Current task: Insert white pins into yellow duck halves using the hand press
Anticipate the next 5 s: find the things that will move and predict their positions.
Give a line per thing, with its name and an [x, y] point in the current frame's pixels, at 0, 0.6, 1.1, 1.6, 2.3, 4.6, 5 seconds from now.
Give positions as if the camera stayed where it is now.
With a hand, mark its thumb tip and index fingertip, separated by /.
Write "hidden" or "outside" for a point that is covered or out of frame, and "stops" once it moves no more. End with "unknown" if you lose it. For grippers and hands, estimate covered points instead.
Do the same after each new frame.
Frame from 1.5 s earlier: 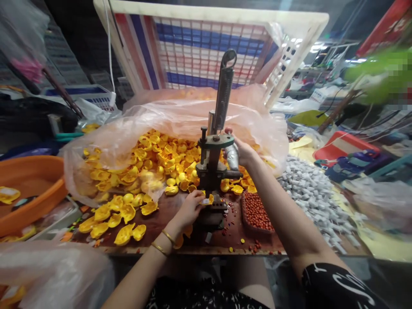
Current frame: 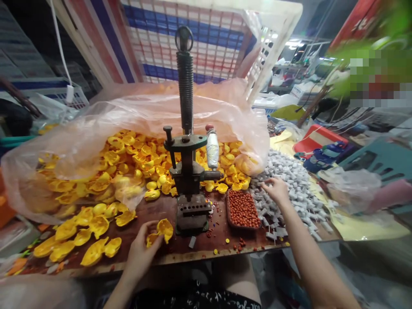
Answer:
yellow duck shell: [160, 233] [183, 233] [183, 234] [186, 224] [171, 214] hidden hidden
yellow duck shell: [101, 250] [101, 250] [101, 250] [101, 250] [101, 250] [88, 257] [104, 241]
white pin block: [265, 185] [201, 230] [193, 237] [189, 234] hidden hidden hidden
left hand: [165, 232]/[160, 223] [186, 231]/[185, 223] [188, 233]/[187, 225] [188, 236]/[186, 222] [172, 221]/[170, 218] [130, 226]/[124, 222] [135, 230]/[136, 231]
right hand: [260, 183]/[262, 184] [200, 233]/[198, 228] [194, 245]/[189, 250] [196, 233]/[193, 219] [206, 202]/[206, 203] [259, 187]/[261, 191] [259, 180]/[261, 185]

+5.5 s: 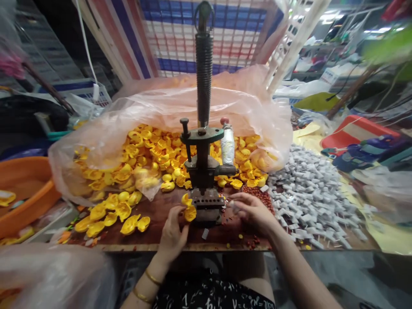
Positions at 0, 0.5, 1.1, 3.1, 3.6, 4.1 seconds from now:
yellow duck shell: [189, 207] [195, 214] [186, 205] hidden hidden hidden
yellow duck shell: [135, 224] [135, 224] [135, 224] [135, 224] [167, 210] [175, 210]
white pin block: [230, 204] [199, 222] [184, 212] hidden hidden hidden
left hand: [184, 223]/[186, 209] [187, 230]/[190, 215] [190, 213]/[187, 206] unknown
right hand: [234, 202]/[231, 199] [201, 228]/[195, 228] [252, 198]/[251, 201] [258, 173]/[258, 177] [278, 178]/[273, 175] [277, 182]/[273, 178]

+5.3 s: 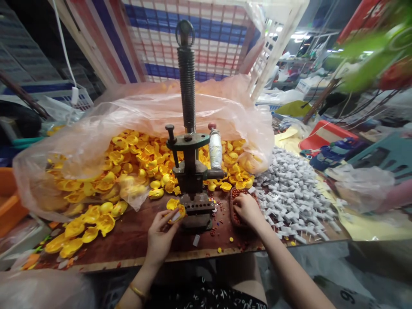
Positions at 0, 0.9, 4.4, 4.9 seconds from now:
yellow duck shell: [175, 209] [184, 211] hidden hidden
left hand: [179, 218]/[177, 208] [183, 217]/[185, 212] unknown
right hand: [238, 203]/[235, 205] [192, 217]/[189, 214] [266, 174]/[266, 173] [282, 190]/[284, 185]

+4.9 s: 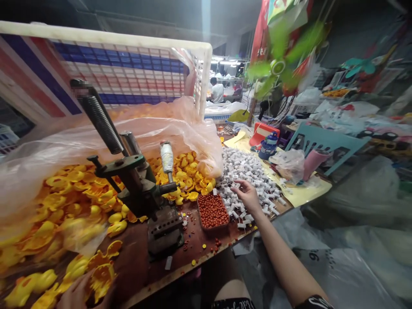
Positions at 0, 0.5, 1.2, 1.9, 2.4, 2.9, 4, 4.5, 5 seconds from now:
yellow duck shell: hidden hidden [93, 282] [143, 264] [143, 259] [124, 274] [139, 252] [139, 257] [142, 258]
white pin block: [235, 186] [214, 241] [158, 288] [149, 281] [152, 269] [126, 283] hidden hidden hidden
right hand: [232, 187]/[235, 182] [213, 243]/[214, 235] [153, 298]/[158, 285] [145, 288]/[150, 280] [162, 264]/[161, 244] [177, 211]/[178, 214] [143, 260]/[149, 254] [143, 270]/[149, 260] [144, 273]/[150, 265]

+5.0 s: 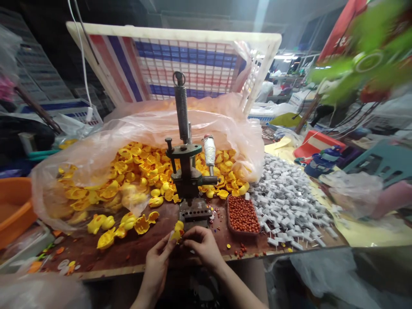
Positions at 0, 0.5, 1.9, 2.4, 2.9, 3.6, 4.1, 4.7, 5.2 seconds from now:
yellow duck shell: [178, 231] [179, 229] [190, 208] hidden hidden hidden hidden hidden hidden
yellow duck shell: [146, 222] [146, 222] [146, 222] [146, 222] [159, 224] [180, 227] [170, 227] [168, 222] [165, 221]
white pin block: hidden hidden hidden hidden [248, 195] [184, 242] [171, 235] [166, 228] [160, 228]
left hand: [175, 238]/[177, 231] [177, 236]/[180, 228] [191, 211]/[188, 215] unknown
right hand: [180, 243]/[184, 239] [187, 237]/[186, 237] unknown

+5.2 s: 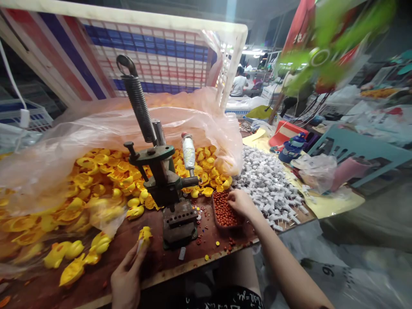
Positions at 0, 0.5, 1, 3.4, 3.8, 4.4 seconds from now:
yellow duck shell: [145, 236] [151, 235] [157, 235] hidden hidden hidden
yellow duck shell: [76, 269] [76, 269] [76, 269] hidden [119, 248] [164, 240]
white pin block: hidden hidden hidden [235, 181] [237, 182] [173, 254]
left hand: [147, 245]/[142, 239] [154, 242]/[151, 238] [157, 242]/[161, 236] unknown
right hand: [231, 198]/[228, 199] [221, 203]/[218, 203] [164, 242]/[166, 236] [235, 184]/[236, 183] [236, 182]/[239, 182] [175, 255]/[173, 258]

